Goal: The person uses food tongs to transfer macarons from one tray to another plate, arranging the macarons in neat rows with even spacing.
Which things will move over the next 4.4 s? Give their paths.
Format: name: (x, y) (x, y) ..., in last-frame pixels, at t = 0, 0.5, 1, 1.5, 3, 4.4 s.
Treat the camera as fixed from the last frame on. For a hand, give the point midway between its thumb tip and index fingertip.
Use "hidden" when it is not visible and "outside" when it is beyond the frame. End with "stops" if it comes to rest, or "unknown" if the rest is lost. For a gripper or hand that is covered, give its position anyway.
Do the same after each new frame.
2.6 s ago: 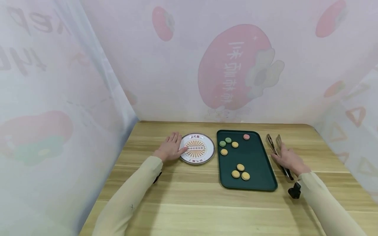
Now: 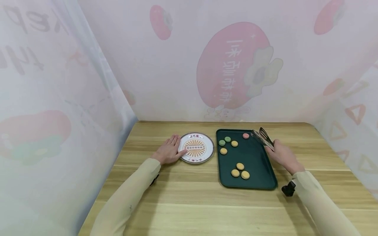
metal food tongs: (269, 145) (265, 143) (260, 144) (257, 143) (254, 143) (228, 139)
pink macaron: (246, 136) (246, 136) (246, 136) hidden (243, 133) (216, 130)
right hand: (263, 146) (259, 146) (255, 146) (252, 143) (249, 145) (224, 143)

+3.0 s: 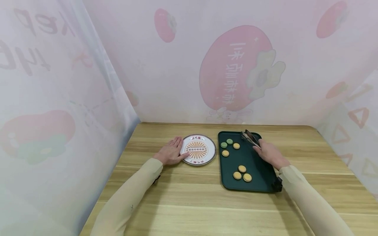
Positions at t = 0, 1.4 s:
metal food tongs: (256, 145) (230, 141)
pink macaron: (245, 135) (219, 132)
right hand: (251, 147) (226, 145)

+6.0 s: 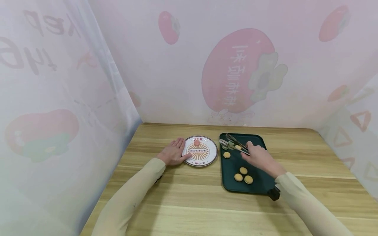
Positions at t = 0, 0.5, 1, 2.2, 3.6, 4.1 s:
metal food tongs: (240, 147) (246, 149) (251, 152) (253, 154) (239, 147) (228, 147)
yellow macaron: (238, 147) (238, 147) (238, 147) (239, 146) (224, 138) (215, 138)
right hand: (239, 152) (246, 154) (250, 157) (251, 158) (237, 152) (227, 151)

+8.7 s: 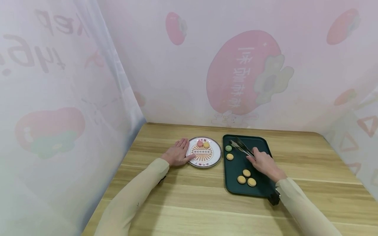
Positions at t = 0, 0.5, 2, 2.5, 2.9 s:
metal food tongs: (246, 151) (248, 152) (239, 149) (231, 149) (226, 150)
green macaron: (234, 144) (235, 143) (225, 139) (218, 141) (213, 142)
right hand: (245, 156) (245, 156) (236, 153) (229, 154) (225, 155)

